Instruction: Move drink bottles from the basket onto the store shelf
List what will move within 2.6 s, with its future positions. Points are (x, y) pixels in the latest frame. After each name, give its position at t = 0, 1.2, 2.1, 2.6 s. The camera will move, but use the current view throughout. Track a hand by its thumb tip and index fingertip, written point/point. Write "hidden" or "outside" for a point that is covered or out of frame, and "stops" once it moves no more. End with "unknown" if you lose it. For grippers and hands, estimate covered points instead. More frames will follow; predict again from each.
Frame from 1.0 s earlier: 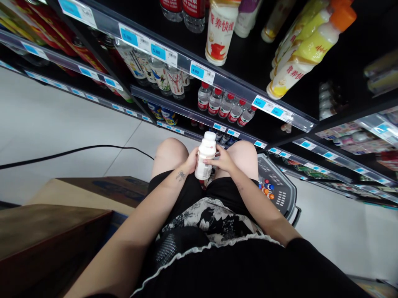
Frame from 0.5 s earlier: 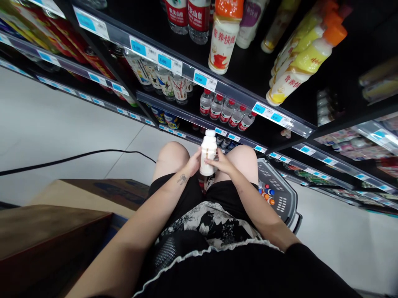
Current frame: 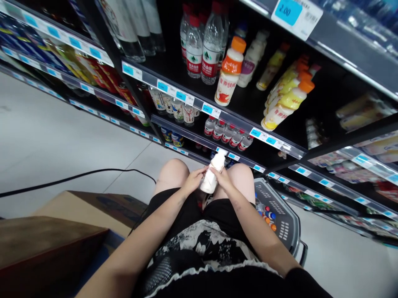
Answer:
white drink bottle with pale label: (213, 172) (250, 90) (247, 77) (245, 76)
left hand: (205, 175)/(209, 169) (163, 165)/(153, 164) (161, 165)/(153, 165) (159, 164)/(150, 165)
right hand: (210, 168)/(213, 166) (240, 88)/(254, 81) (235, 95)/(244, 90) (231, 99)/(233, 92)

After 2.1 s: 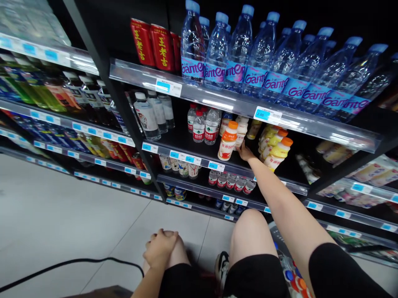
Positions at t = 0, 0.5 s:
right hand: (235, 148)/(241, 142) (232, 152)/(232, 146)

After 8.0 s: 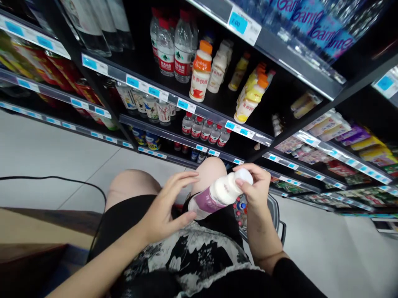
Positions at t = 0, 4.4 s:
white drink bottle with purple label: (218, 195) (202, 182)
right hand: (234, 179)/(234, 174) (209, 163)/(194, 172)

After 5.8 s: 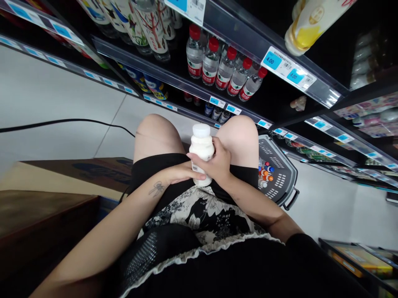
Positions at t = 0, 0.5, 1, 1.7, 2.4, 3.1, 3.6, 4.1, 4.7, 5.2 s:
white drink bottle with purple label: (201, 155) (202, 153) (192, 148) (203, 148) outside outside outside outside outside outside
left hand: (206, 180)/(212, 171) (208, 175)/(210, 168) (197, 169)/(208, 161) (180, 145)/(184, 146) (137, 126)/(120, 118) (134, 124)/(121, 118) stops
right hand: (190, 152)/(204, 144) (186, 152)/(206, 141) (206, 138)/(199, 136) (192, 152)/(203, 140) outside outside outside outside outside outside

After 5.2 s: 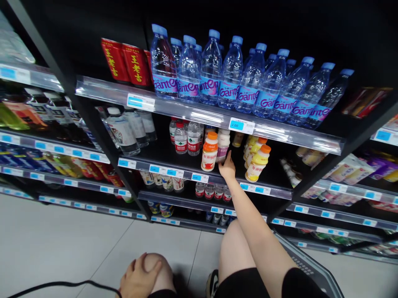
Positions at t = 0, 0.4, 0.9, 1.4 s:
orange-capped bottle with white and red label: (210, 151) (210, 151) (203, 150) (233, 157)
right hand: (220, 162)/(230, 151) (212, 158)/(222, 150) (197, 163)/(209, 158) (225, 167)/(236, 163)

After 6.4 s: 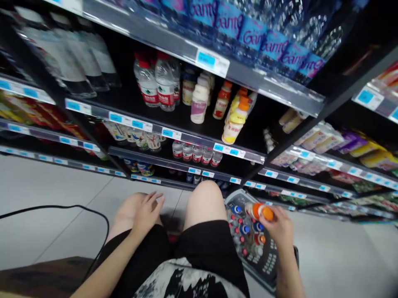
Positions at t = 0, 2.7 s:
orange-capped bottle with orange swirl label: (259, 212) (175, 206)
left hand: (166, 198)/(165, 196) (167, 209)/(183, 219)

